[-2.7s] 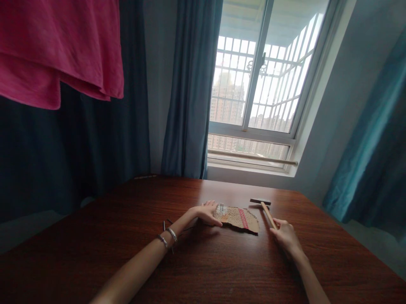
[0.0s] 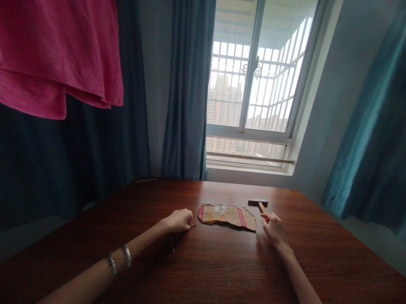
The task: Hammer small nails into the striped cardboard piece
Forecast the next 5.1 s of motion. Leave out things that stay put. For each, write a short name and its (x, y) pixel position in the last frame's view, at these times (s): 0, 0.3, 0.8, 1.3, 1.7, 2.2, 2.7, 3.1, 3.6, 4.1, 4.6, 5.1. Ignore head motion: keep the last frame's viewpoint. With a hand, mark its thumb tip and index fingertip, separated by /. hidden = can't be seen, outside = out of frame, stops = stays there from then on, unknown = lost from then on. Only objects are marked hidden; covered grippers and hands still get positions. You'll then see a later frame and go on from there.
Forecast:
small metal nail: (192, 226) (193, 225) (212, 213) (233, 217) (233, 217) (234, 211) (224, 206) stops
left hand: (187, 227)/(189, 228) (188, 225)/(191, 226) (211, 217)/(210, 219) (234, 218)/(234, 220) (233, 218)/(233, 221) (212, 204)/(214, 201) (209, 205)/(212, 200) (212, 201)/(214, 192) (219, 207)/(223, 199) (223, 207)/(225, 203) stops
right hand: (265, 219)/(261, 216) (264, 218)/(259, 216) (247, 220)/(241, 217) (234, 220)/(231, 215) (233, 221)/(231, 216) (235, 212)/(233, 211) (226, 204)/(223, 204) (225, 206)/(222, 206) (225, 206)/(222, 206) (225, 208)/(222, 207) (225, 208)/(222, 208) (235, 209)/(231, 205)

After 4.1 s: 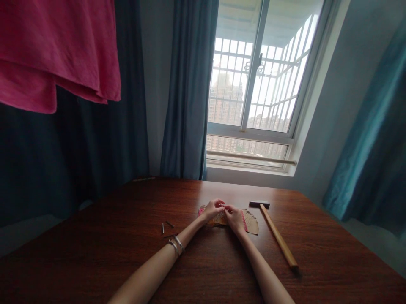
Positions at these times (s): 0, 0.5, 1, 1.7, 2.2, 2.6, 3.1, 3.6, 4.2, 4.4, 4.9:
wooden-handled hammer: (271, 224) (271, 224) (271, 224) (270, 223) (269, 219) (247, 211) (240, 211) (240, 212) stops
right hand: (225, 209)/(223, 208) (226, 210)/(223, 210) (236, 211)/(232, 207) (272, 230)/(278, 231) (270, 221)/(269, 220) (256, 219)/(251, 211) (251, 225)/(246, 215) stops

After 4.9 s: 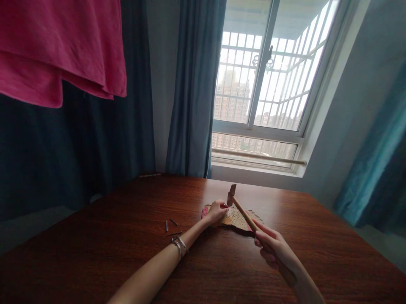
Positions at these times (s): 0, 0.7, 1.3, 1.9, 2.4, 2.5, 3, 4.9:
wooden-handled hammer: (247, 220) (249, 219) (249, 219) (273, 226) (277, 229) (277, 230) (278, 231) (283, 236)
left hand: (229, 209)/(229, 210) (229, 209)/(229, 210) (229, 209)/(229, 210) (228, 210)/(229, 209) (227, 210)/(229, 209) (227, 210)/(229, 209) (230, 209)/(229, 204) (164, 223)/(163, 228)
right hand: (258, 231)/(252, 218) (258, 230)/(252, 218) (259, 230)/(252, 218) (275, 236)/(275, 224) (282, 241)/(281, 232) (282, 241)/(283, 232) (282, 242)/(282, 236) (272, 233)/(267, 231)

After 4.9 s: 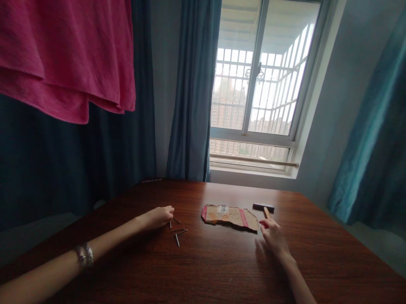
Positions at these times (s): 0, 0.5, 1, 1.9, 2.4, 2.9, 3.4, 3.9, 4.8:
small metal nail: (171, 224) (195, 224) (219, 224) (234, 208) (229, 206) (227, 206) stops
left hand: (169, 219)/(168, 224) (172, 221)/(171, 224) (219, 226)/(219, 228) (218, 194)/(219, 197) (221, 192)/(224, 196) (225, 199)/(225, 197) (227, 207)/(228, 204) stops
right hand: (263, 225)/(259, 224) (260, 224)/(256, 222) (234, 226)/(230, 224) (234, 205)/(233, 206) (230, 203)/(227, 203) (228, 204)/(226, 205) (228, 207)/(226, 207) (228, 208)/(226, 209) (269, 227)/(273, 228)

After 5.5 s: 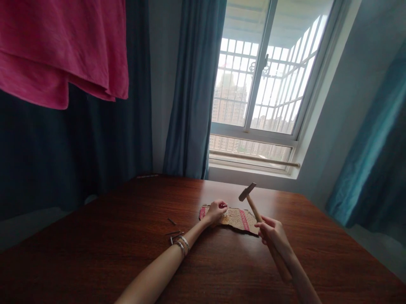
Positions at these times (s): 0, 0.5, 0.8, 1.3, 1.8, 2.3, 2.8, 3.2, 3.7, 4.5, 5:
wooden-handled hammer: (259, 218) (245, 220) (244, 220) (244, 220) (245, 220) (244, 220) (256, 219) (269, 224) (272, 227) (275, 232) (275, 232)
left hand: (228, 208)/(228, 208) (227, 207)/(228, 207) (227, 208)/(228, 207) (227, 208)/(227, 208) (226, 209)/(227, 208) (226, 209)/(227, 209) (227, 209)/(228, 204) (228, 210)/(228, 200) (228, 210)/(227, 199) (224, 205)/(226, 197) (207, 201)/(210, 202)
right hand: (257, 223)/(255, 220) (246, 225)/(244, 216) (244, 226)/(243, 215) (244, 226)/(243, 216) (245, 225)/(244, 215) (245, 226)/(244, 216) (255, 221)/(255, 214) (270, 229)/(268, 224) (272, 232)/(271, 228) (260, 226)/(258, 219) (253, 228)/(247, 225)

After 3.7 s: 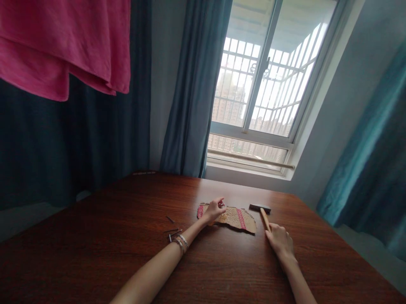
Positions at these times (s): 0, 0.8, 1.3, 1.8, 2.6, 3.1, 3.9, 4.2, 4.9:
small metal nail: (170, 220) (170, 220) hidden hidden (198, 203) (231, 226) (237, 222) (236, 222) (228, 205)
left hand: (226, 209)/(225, 198) (223, 204)/(224, 196) (207, 200)/(209, 201) unknown
right hand: (269, 230)/(267, 226) (257, 224)/(255, 218) (250, 227)/(245, 223) (250, 229)/(245, 229) (246, 225)/(241, 221) (235, 228)/(231, 227) (240, 223)/(236, 225) (239, 223)/(236, 224) (230, 203)/(228, 203)

